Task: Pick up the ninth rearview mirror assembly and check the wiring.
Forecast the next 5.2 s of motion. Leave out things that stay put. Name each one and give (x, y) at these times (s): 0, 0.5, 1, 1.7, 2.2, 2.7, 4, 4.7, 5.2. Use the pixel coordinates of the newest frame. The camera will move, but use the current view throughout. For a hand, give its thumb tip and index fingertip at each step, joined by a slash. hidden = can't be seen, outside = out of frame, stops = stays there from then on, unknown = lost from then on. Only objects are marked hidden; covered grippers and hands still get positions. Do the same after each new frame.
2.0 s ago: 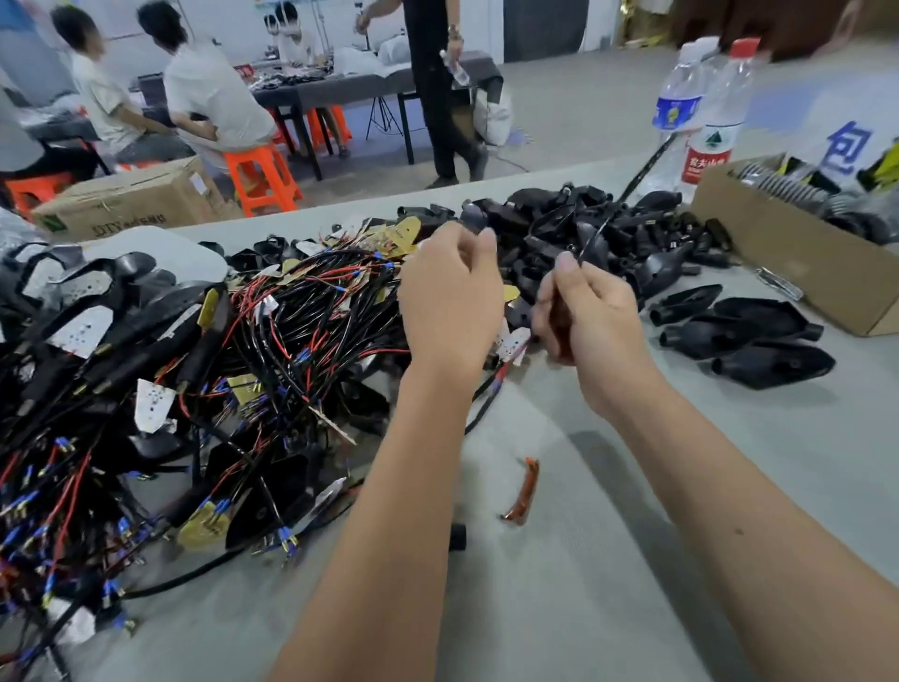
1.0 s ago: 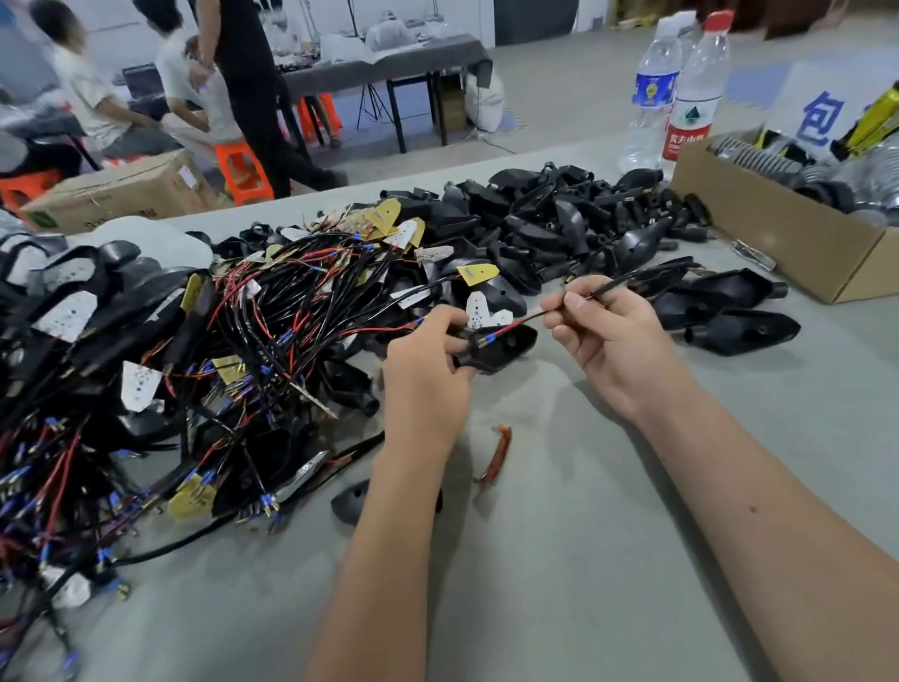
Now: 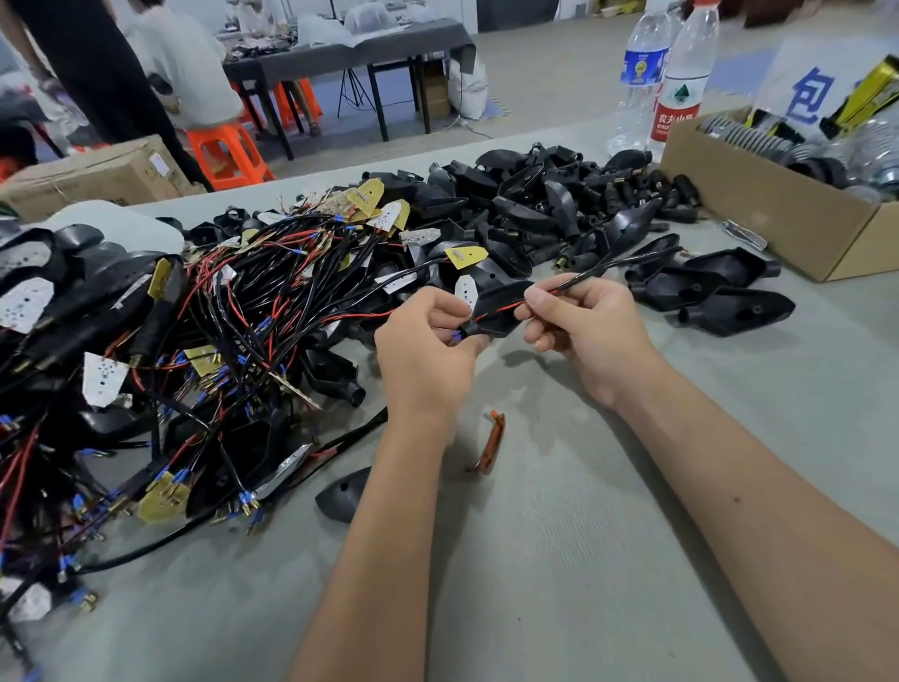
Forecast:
black mirror housing shell: (499, 309) (498, 315) (513, 284) (517, 292) (520, 313) (545, 293) (509, 295) (524, 306) (502, 301)
black and red cable with LED board: (576, 281) (568, 279) (563, 272) (538, 298) (524, 302) (478, 312) (499, 353) (507, 396) (500, 446)
left hand: (486, 339)/(469, 316) (468, 345)/(459, 322) (470, 330)/(459, 310) (417, 374)/(426, 351) (487, 383)/(480, 377) (412, 347)/(413, 355) (501, 347)/(500, 354) (511, 346)/(516, 354) (511, 349)/(509, 342)
right hand: (529, 296)/(528, 299) (500, 305)/(524, 322) (511, 292)/(506, 285) (523, 290)/(504, 286) (506, 291)/(505, 305) (549, 265)/(535, 283) (579, 257)/(557, 272) (568, 258)/(587, 277) (527, 289)/(526, 293)

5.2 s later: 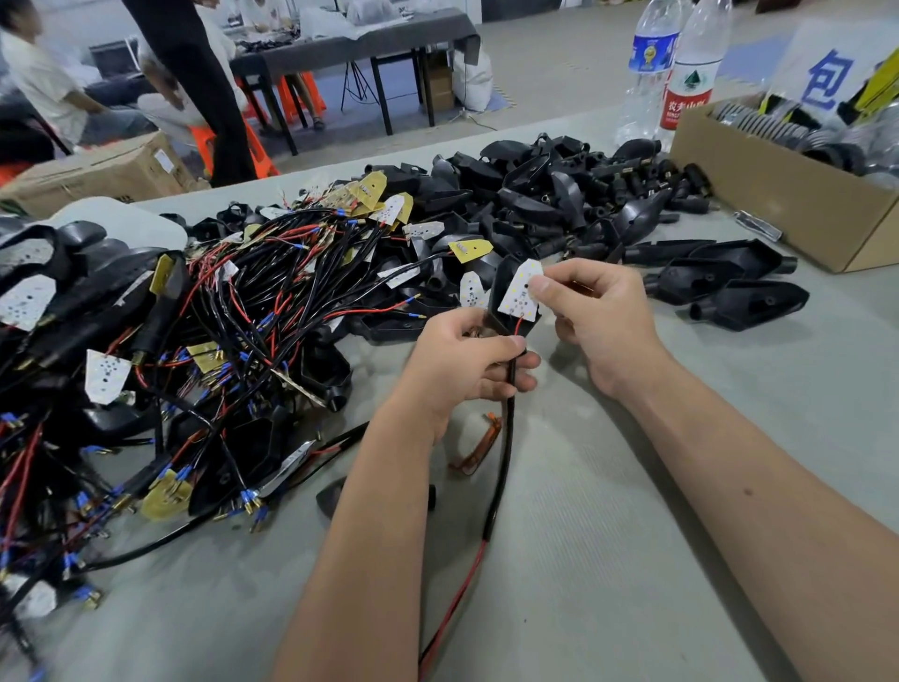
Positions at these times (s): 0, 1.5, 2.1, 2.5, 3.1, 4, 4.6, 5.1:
black mirror housing shell: (508, 295) (341, 284) (306, 292) (281, 296) (280, 296) (297, 297) (337, 308) (342, 311)
black and red cable with LED board: (507, 443) (467, 337) (457, 315) (456, 310) (454, 315) (462, 320) (480, 311) (482, 310)
left hand: (518, 344)/(516, 337) (332, 287)/(341, 287) (298, 295)/(304, 293) (272, 299)/(283, 300) (271, 301)/(286, 300) (278, 290)/(293, 297) (298, 297)/(334, 308) (294, 306)/(330, 321)
right hand: (533, 282)/(532, 287) (480, 349)/(459, 363) (491, 316)/(515, 349) (504, 315)/(483, 324) (508, 328)/(503, 339) (505, 319)/(496, 324) (526, 308)/(515, 310) (524, 309)/(506, 299)

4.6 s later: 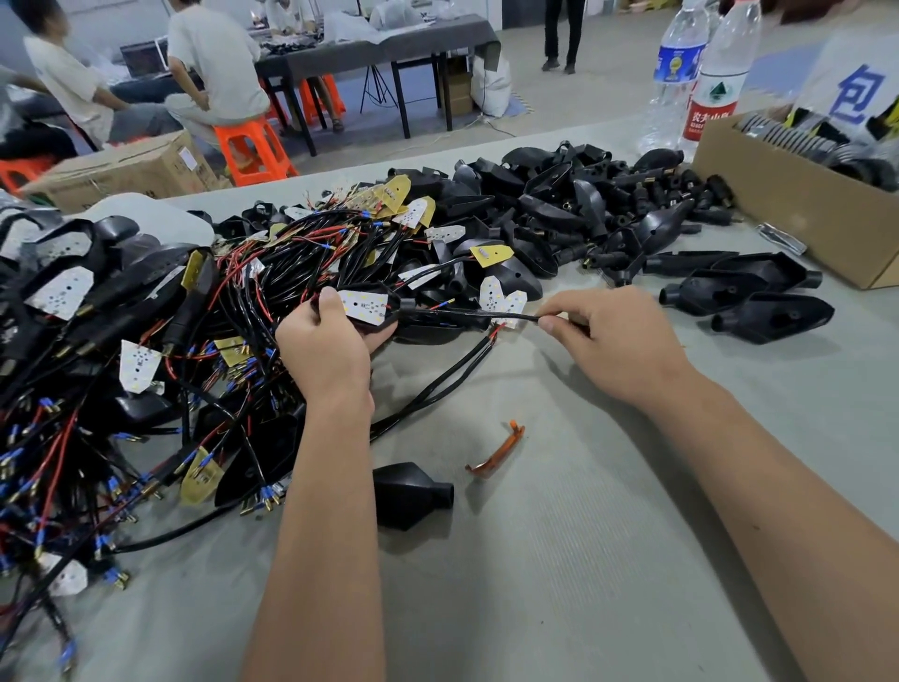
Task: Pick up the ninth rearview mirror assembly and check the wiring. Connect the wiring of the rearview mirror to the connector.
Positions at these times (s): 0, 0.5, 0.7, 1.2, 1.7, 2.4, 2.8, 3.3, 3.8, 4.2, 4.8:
black mirror housing shell: (360, 308) (365, 311) (367, 311) (373, 364) stops
black and red cable with LED board: (499, 315) (501, 314) (500, 317) (525, 338) (531, 344) (418, 413) (416, 420) (412, 423) (411, 423) (414, 415) (415, 403)
black cylindrical connector stem: hidden hidden hidden hidden (671, 221) (647, 205) (576, 295) (579, 304) (576, 313) (569, 321) (571, 332)
left hand: (323, 296)/(357, 308) (319, 305)/(352, 321) (322, 302)/(354, 314) (398, 295)/(389, 264) (660, 315)/(661, 303) (537, 303)/(541, 317) (528, 317)/(534, 328) (535, 322)/(539, 336) (536, 322)/(543, 336) (515, 306)/(521, 319) (496, 311)/(505, 301)
right hand: (546, 314)/(535, 315) (544, 315)/(526, 304) (542, 317)/(523, 306) (605, 265)/(609, 276) (673, 238)/(676, 208) (641, 218)/(645, 199) (559, 317)/(567, 296) (566, 321)/(565, 297) (568, 330)/(561, 307) (565, 337)/(552, 318) (544, 333)/(544, 336)

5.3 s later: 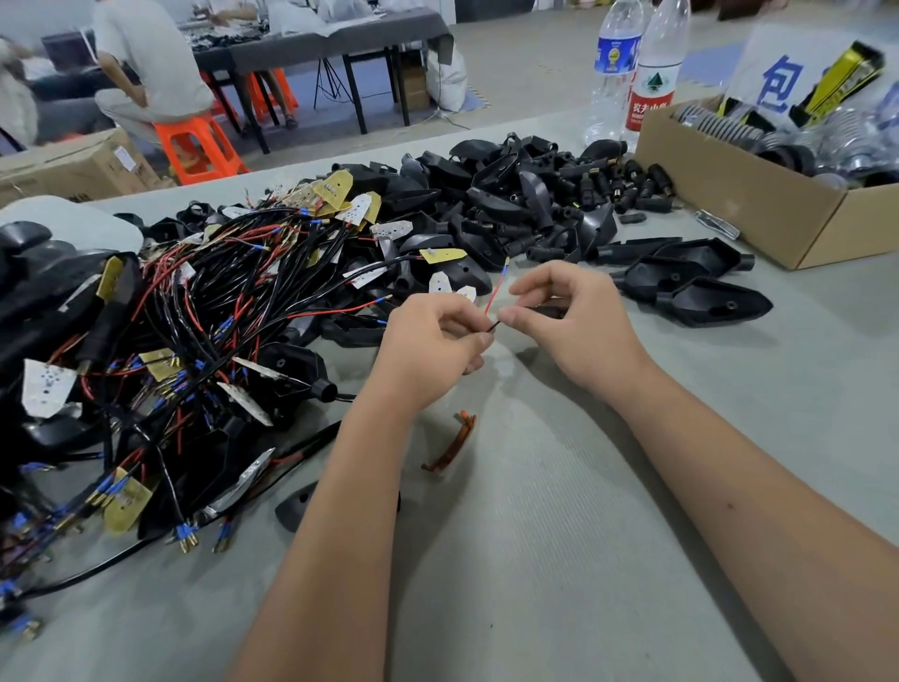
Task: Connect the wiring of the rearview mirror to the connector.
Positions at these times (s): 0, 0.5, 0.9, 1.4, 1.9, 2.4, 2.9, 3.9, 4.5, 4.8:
black and red cable with LED board: (487, 321) (473, 322) (483, 351) (479, 359) (520, 325) (482, 360) (504, 341) (508, 343) (507, 330) (511, 331)
black cylindrical connector stem: (534, 308) (515, 306) (514, 293) (523, 292) (522, 298) (530, 294) (534, 289) (535, 287) (545, 281) (535, 287)
left hand: (481, 340)/(486, 337) (476, 318)/(479, 302) (500, 330)/(486, 302) (482, 292)/(466, 295) (543, 293)/(532, 262) (468, 301)/(487, 287) (510, 317)/(517, 319) (506, 303)/(513, 314) (494, 290)/(502, 298) (515, 303)/(520, 310)
right hand: (502, 314)/(513, 303) (507, 317)/(525, 295) (526, 288)/(521, 272) (534, 273)/(527, 267) (513, 289)/(510, 291) (537, 273)/(537, 276) (551, 265)/(551, 266) (545, 265)/(546, 269) (562, 257)/(565, 258) (548, 265)/(549, 265)

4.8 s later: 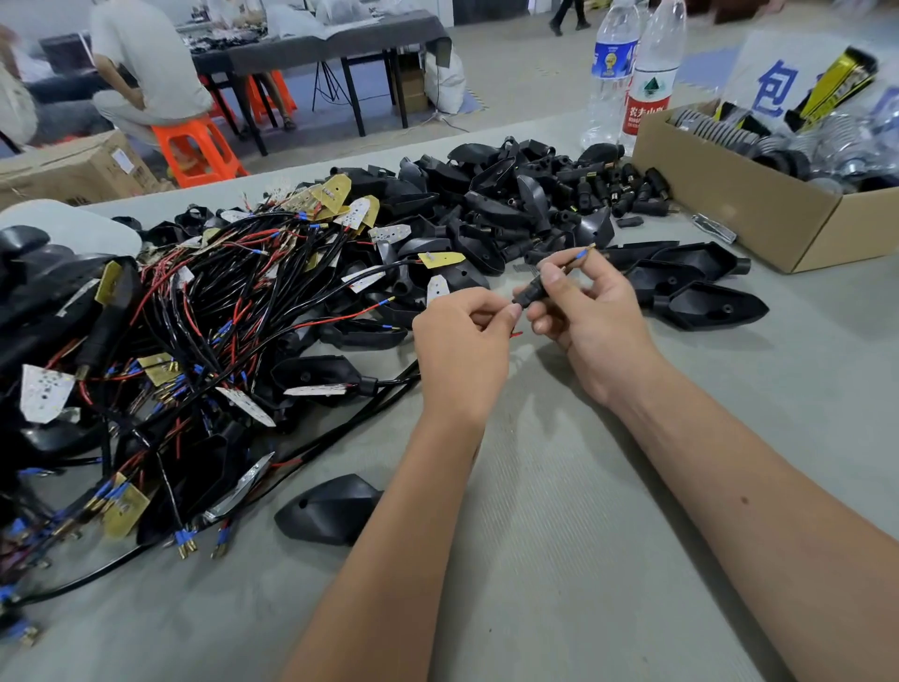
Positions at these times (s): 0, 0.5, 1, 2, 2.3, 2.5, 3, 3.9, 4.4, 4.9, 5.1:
black and red cable with LED board: (508, 335) (506, 326) (502, 304) (500, 318) (489, 318) (489, 326) (513, 342) (478, 322) (480, 309) (470, 321) (461, 314)
black cylindrical connector stem: (532, 291) (532, 290) (530, 283) (532, 291) (529, 293) (529, 300) (536, 310) (522, 294) (519, 291) (509, 298) (498, 299)
left hand: (513, 307)/(518, 314) (501, 315)/(507, 314) (504, 305)/(504, 299) (531, 301)/(524, 283) (517, 304)/(515, 295) (520, 312)/(517, 303) (529, 343)/(518, 332) (494, 325)/(495, 309) (480, 315)/(487, 312) (497, 309)/(495, 298) (485, 306)/(478, 303)
right hand: (545, 269)/(547, 269) (545, 269)/(548, 268) (546, 266)/(551, 266) (550, 261)/(534, 271) (567, 257)/(541, 274) (585, 251)/(558, 269) (579, 251)/(558, 266) (552, 264)/(549, 271) (563, 261)/(551, 274) (546, 267)/(536, 278) (561, 262)/(554, 277)

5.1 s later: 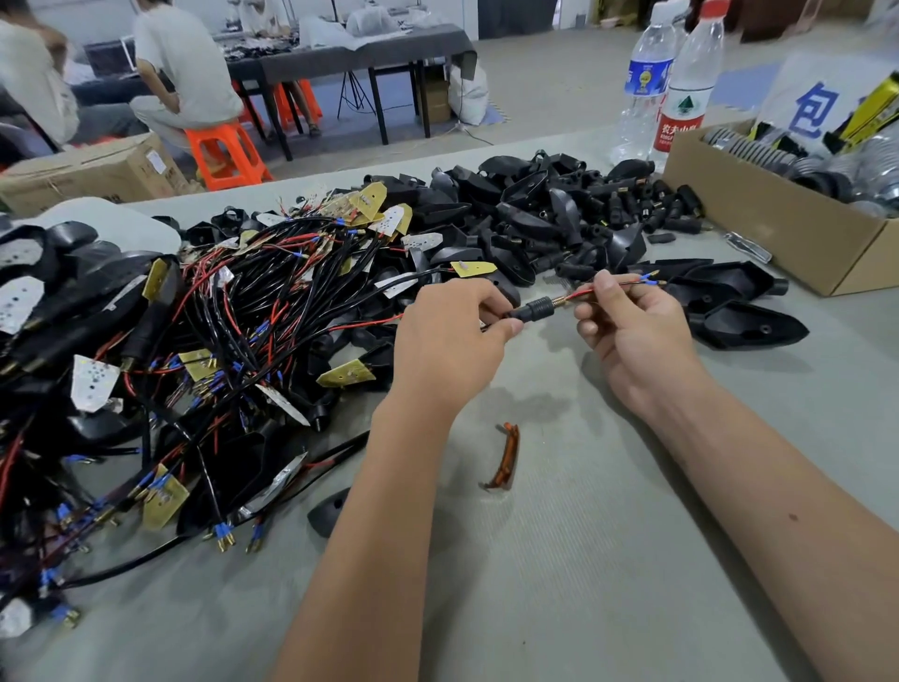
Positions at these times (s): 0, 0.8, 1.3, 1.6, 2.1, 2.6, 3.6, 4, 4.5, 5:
black mirror housing shell: (360, 368) (405, 363) (427, 361) (429, 355) (429, 352) (437, 349) (421, 348) (382, 362) hidden hidden
black and red cable with LED board: (494, 323) (576, 295) (515, 315) (517, 313) (518, 314) (566, 299) (566, 304) (568, 307) (549, 300) (616, 328)
black cylindrical connector stem: (532, 311) (533, 311) (549, 301) (558, 294) (553, 301) (537, 309) (533, 318) (522, 325) (452, 330) (489, 341)
left hand: (519, 317)/(513, 314) (516, 332)/(509, 316) (451, 367)/(448, 341) (436, 361)/(444, 329) (435, 341)/(440, 319) (434, 336)/(444, 328) (435, 309)/(435, 307) (521, 340)/(505, 341) (451, 349)/(442, 344) (481, 361)/(475, 341)
right hand: (597, 276)/(589, 290) (556, 292)/(545, 288) (576, 281)/(576, 294) (597, 269)/(581, 268) (597, 274)/(598, 283) (602, 278)/(610, 283) (566, 289)/(571, 299) (561, 289)/(567, 301) (612, 260)/(603, 297) (494, 351)/(489, 333)

